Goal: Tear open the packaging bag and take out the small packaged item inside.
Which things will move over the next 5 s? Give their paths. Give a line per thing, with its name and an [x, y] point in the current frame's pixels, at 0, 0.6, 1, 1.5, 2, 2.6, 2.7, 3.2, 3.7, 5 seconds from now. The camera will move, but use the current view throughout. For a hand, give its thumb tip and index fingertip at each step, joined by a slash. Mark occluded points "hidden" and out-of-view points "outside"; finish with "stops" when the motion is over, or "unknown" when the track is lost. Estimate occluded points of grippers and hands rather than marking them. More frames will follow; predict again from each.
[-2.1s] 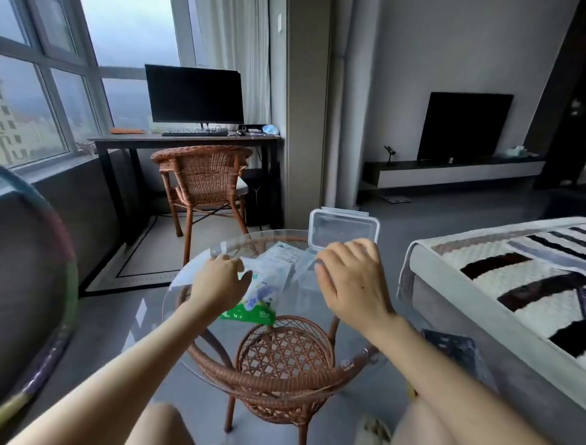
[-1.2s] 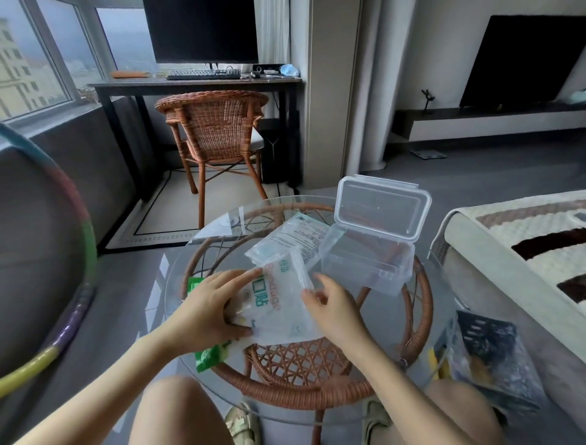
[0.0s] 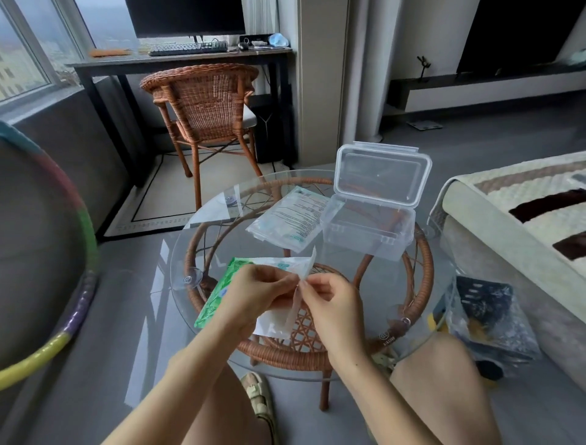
green and white packaging bag: [256, 295] [250, 300] [251, 295] [285, 268] [274, 281] [252, 289] [253, 285] [221, 274] [215, 271] [205, 273]
green and white packaging bag: [293, 218] [293, 218] [293, 218] [293, 218] [293, 218] [293, 218] [293, 218] [293, 218] [285, 197] [329, 284]
left hand: [297, 277]/[299, 287] [303, 287]/[305, 292] [297, 287]/[298, 291] [272, 248]/[272, 251] [253, 219]/[252, 228] [292, 328]/[325, 239] [291, 300]/[318, 244] [245, 289]/[266, 217] [243, 298]/[263, 222] [339, 272]/[330, 273]
right hand: [299, 279]/[300, 280] [302, 290]/[299, 285] [317, 283]/[313, 288] [332, 268]/[335, 265] [334, 265]/[331, 259] [306, 276]/[305, 271] [311, 278]/[309, 271] [291, 237]/[293, 229] [291, 217]/[287, 231] [307, 239]/[314, 273]

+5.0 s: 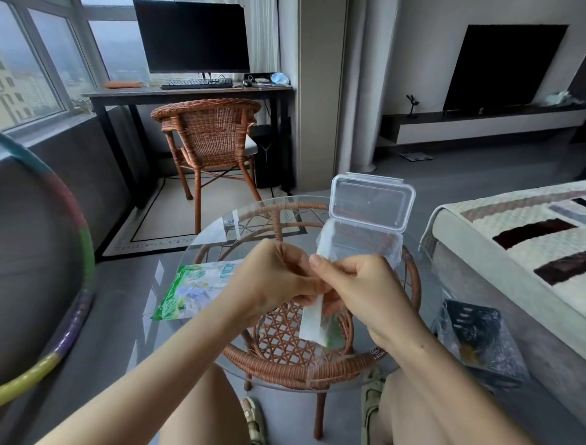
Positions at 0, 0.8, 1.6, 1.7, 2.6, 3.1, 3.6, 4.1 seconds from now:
green and white packaging bag: [322, 289] [329, 290] [343, 289] [345, 289] [347, 281] [362, 277] [345, 298] [358, 306]
left hand: [332, 284]/[324, 286] [340, 278]/[324, 289] [341, 274]/[334, 290] [341, 274]/[336, 290] [331, 277]/[344, 263] [369, 307]/[333, 273] [371, 346]/[372, 264] [353, 354]/[397, 271]
right hand: [305, 255]/[310, 286] [328, 288]/[315, 300] [346, 282]/[362, 310] [346, 283]/[361, 310] [373, 267]/[358, 264] [413, 261]/[391, 247] [383, 283]/[369, 262] [406, 307]/[389, 290]

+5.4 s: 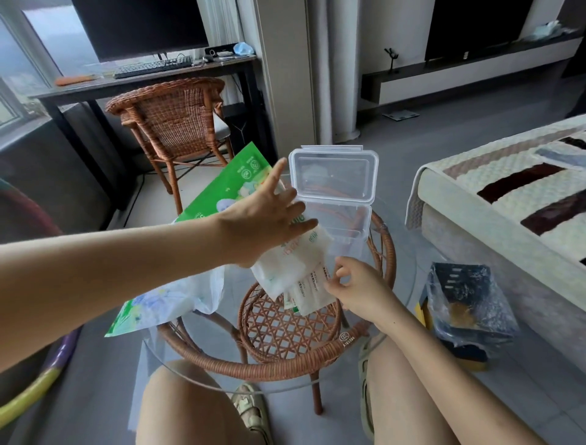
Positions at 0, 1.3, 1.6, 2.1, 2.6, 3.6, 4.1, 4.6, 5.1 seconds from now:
green and white packaging bag: [266, 220] [202, 187] [221, 227] [233, 253] [244, 266] [243, 237] [244, 203] [253, 217] [251, 218]
left hand: [261, 244]/[318, 215] [202, 198]/[242, 170] [229, 252]/[246, 192] [240, 270]/[241, 214] [256, 302]/[263, 214] [238, 242]/[245, 224] [231, 212]/[230, 211] [260, 282]/[262, 173] [264, 259]/[266, 169]
right hand: [320, 279]/[332, 258] [279, 274]/[296, 241] [271, 230]/[265, 224] [274, 249]/[263, 216] [270, 253]/[248, 216] [272, 245]/[242, 181] [301, 203]/[290, 175] [290, 229]/[279, 234] [275, 228]/[294, 207]

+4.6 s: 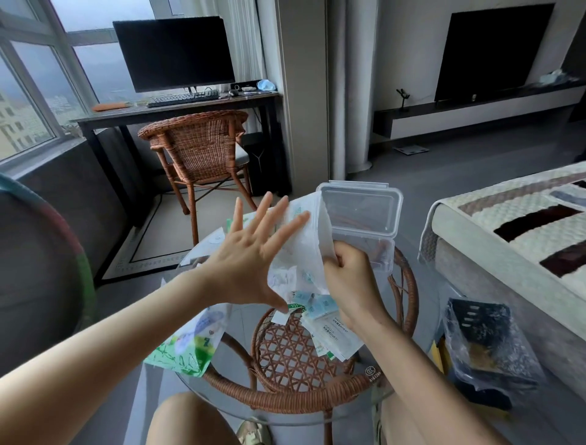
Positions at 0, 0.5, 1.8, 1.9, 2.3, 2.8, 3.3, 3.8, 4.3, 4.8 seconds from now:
green and white packaging bag: [288, 246] [288, 247] [264, 262] [256, 248] [281, 218] [280, 226] [292, 249] [276, 226] [259, 202] [249, 229]
left hand: [292, 309]/[303, 207] [297, 288]/[303, 203] [280, 272]/[304, 233] [265, 273]/[300, 237] [291, 237]/[327, 235] [291, 238]/[317, 232] [304, 246]/[310, 174] [262, 200]/[266, 207] [252, 172]/[250, 183] [233, 231]/[245, 232]
right hand: [322, 260]/[311, 263] [310, 258]/[329, 240] [306, 290]/[299, 276] [315, 284]/[304, 276] [324, 269]/[318, 273] [318, 270]/[313, 273] [334, 268]/[324, 268] [320, 269]/[314, 271] [309, 280]/[321, 292] [320, 276]/[328, 296]

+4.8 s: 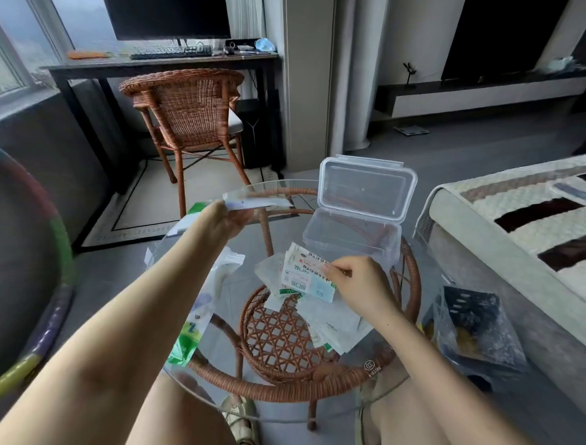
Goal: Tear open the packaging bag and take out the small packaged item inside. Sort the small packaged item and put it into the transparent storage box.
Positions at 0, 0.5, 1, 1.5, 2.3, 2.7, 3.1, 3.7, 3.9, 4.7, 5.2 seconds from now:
green and white packaging bag: [243, 204] [247, 220] stops
printed bandage packets: [309, 273] [350, 208] [334, 250] [333, 256] [342, 227] stops
stack of white bandage packets: [331, 317] [331, 317] [331, 317] [331, 317] [327, 308] [355, 283] [342, 317] [349, 306] [358, 311] [398, 234] [389, 174]
left hand: [225, 205]/[239, 207] [281, 223]/[286, 224] [306, 233]/[308, 222] [308, 236]/[308, 223] [304, 273]/[302, 278] [313, 299]/[305, 291] [321, 316]/[305, 296] [332, 312]/[329, 304] [343, 320]/[343, 300] [347, 224]/[344, 229] [314, 203]/[317, 202]
right hand: [321, 262]/[328, 283] [366, 203]/[364, 203] [338, 246]/[335, 238] [333, 244]/[343, 251] [326, 325]/[336, 288] [347, 307]/[357, 290] [339, 337]/[359, 305] [358, 310]/[361, 310] [375, 301]/[363, 292] [394, 239]/[394, 233] [388, 181]/[391, 171]

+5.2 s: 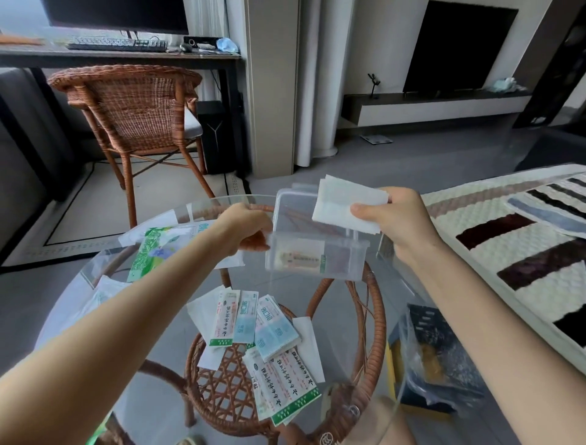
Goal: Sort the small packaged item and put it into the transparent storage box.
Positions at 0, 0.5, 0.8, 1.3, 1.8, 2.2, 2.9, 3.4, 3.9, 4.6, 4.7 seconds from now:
stack of white bandage packets: [349, 205] [317, 248] [324, 239] [297, 273] [298, 283] [295, 287] [295, 287] [295, 287] hidden hidden hidden
light blue bandage packets: [274, 328] [274, 328] [274, 328] [274, 328] [274, 328] [274, 328] [276, 316] [302, 259] [296, 282] stops
green-edged bandage packets: [287, 383] [287, 383] [287, 383] [287, 383] [287, 383] [287, 383] [287, 383] [287, 383] [287, 383] [301, 360] [325, 345]
left hand: [267, 230]/[270, 229] [265, 268]/[275, 270] [266, 270]/[276, 266] [264, 272]/[277, 267] [268, 269]/[275, 264] [267, 267]/[272, 258] [269, 262]/[267, 254] [270, 259]/[266, 251] [271, 255]/[265, 243] [255, 336]/[271, 313] [273, 358]/[272, 317]
right hand: [349, 208]/[353, 196] [320, 251]/[326, 231] [336, 240]/[336, 231] [298, 266]/[315, 259] [315, 273]/[315, 277] [307, 259]/[304, 251] [283, 326]/[295, 335] [334, 256]/[331, 259] [323, 252]/[319, 263] [313, 370]/[317, 372] [332, 365]/[333, 366]

